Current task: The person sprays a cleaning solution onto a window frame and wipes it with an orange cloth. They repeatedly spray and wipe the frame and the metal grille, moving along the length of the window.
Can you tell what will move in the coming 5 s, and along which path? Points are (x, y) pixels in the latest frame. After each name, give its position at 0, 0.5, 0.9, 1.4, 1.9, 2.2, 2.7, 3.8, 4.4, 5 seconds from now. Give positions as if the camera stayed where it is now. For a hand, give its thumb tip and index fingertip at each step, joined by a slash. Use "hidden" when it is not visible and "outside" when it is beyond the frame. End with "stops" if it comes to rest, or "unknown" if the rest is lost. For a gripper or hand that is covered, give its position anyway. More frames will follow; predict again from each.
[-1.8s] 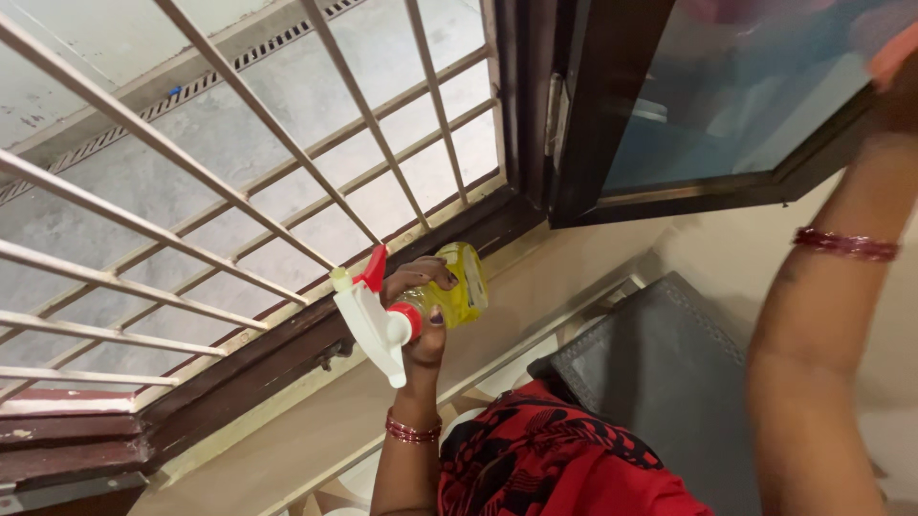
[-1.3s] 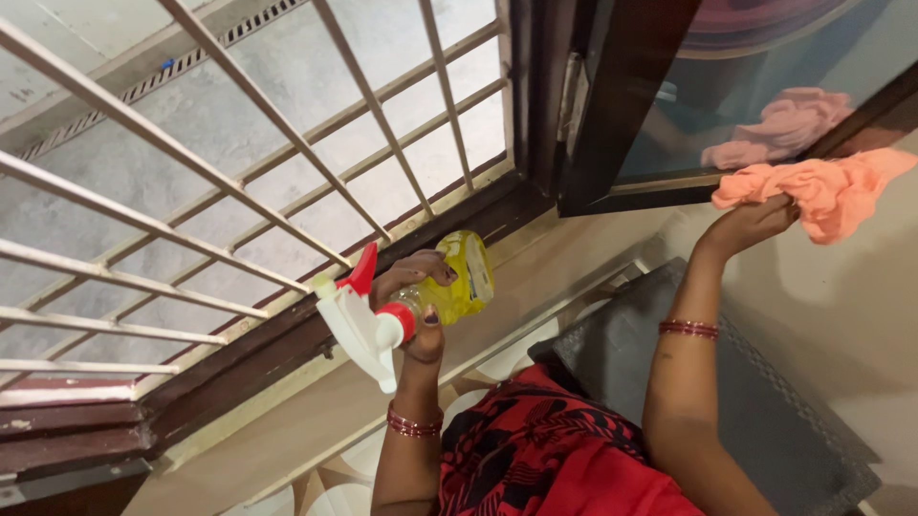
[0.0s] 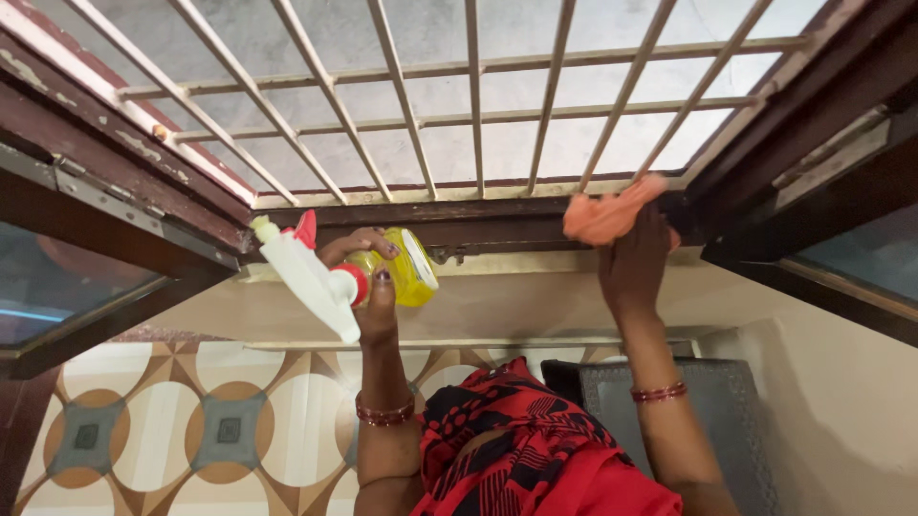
yellow spray bottle with white and red nozzle: (361, 278) (361, 268) (363, 266) (372, 272) (358, 285) (309, 284) (250, 287) (276, 313) (215, 340) (205, 331)
orange cloth: (614, 212) (575, 206) (535, 213) (511, 236) (501, 230) (462, 220) (483, 227) (384, 204) (319, 219) (278, 239)
left hand: (388, 264)/(363, 243) (383, 252)/(358, 234) (391, 255)/(368, 235) (408, 264)/(375, 237) (392, 276)/(362, 249) (342, 269)/(313, 246) (289, 271)/(261, 250) (315, 302)/(282, 279) (242, 327)/(218, 311) (230, 310)/(207, 300)
right hand: (601, 234)/(619, 197) (572, 211)/(585, 183) (514, 238)/(547, 186) (515, 250)/(505, 212) (500, 245)/(496, 208) (479, 220)/(471, 203) (477, 251)/(471, 221) (382, 232)/(369, 208) (322, 243)/(306, 224) (274, 262)/(259, 239)

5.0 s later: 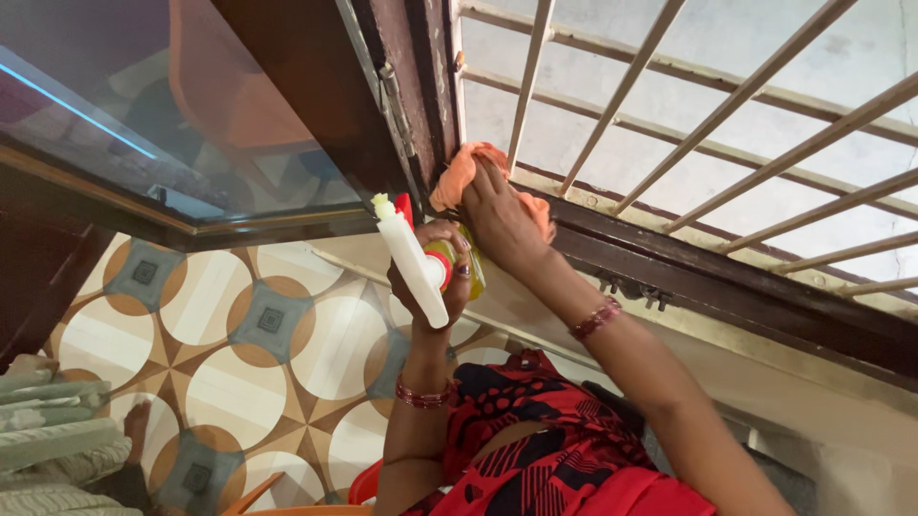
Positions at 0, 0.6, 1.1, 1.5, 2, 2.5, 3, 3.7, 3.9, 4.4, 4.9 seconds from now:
yellow spray bottle with white and red nozzle: (435, 264) (441, 265) (441, 263) (445, 273) (511, 296) (633, 282) (668, 271) (654, 275) (651, 272) stops
orange cloth: (485, 188) (577, 230) (523, 210) (742, 282) (714, 256) (848, 317) (804, 304) (840, 311) (828, 330) (894, 302) (865, 341)
left hand: (467, 253)/(449, 233) (474, 255)/(453, 232) (473, 257)/(447, 230) (473, 265)/(452, 242) (547, 300)/(526, 263) (676, 293)/(654, 257) (708, 285)/(685, 248) (690, 280)/(670, 245) (684, 277)/(665, 242) (674, 275)/(656, 238) (683, 278)/(662, 241)
right hand: (470, 210)/(467, 181) (559, 270)/(570, 242) (524, 245)/(519, 226) (749, 303)/(744, 272) (677, 275)/(702, 247) (841, 322)/(857, 300) (739, 316)/(770, 306) (809, 309)/(833, 288) (798, 339)/(828, 309) (864, 289)/(890, 270) (872, 360)/(891, 328)

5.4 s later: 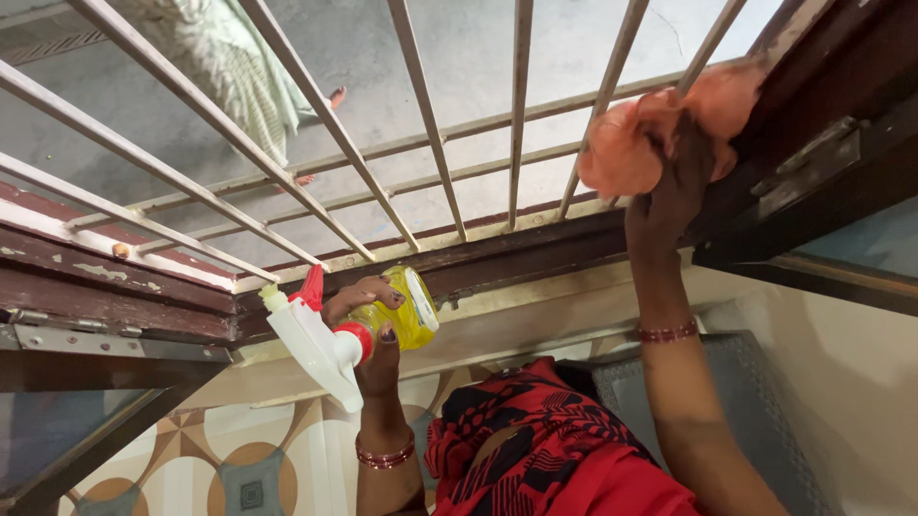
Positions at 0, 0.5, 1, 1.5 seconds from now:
orange cloth: (663, 132) (611, 183) (587, 190) (501, 142)
left hand: (391, 320)/(364, 295) (397, 318)/(372, 296) (394, 322)/(368, 303) (400, 327)/(374, 311)
right hand: (640, 159)/(665, 123) (618, 210)/(622, 166) (582, 218)/(564, 190) (511, 185)/(507, 130)

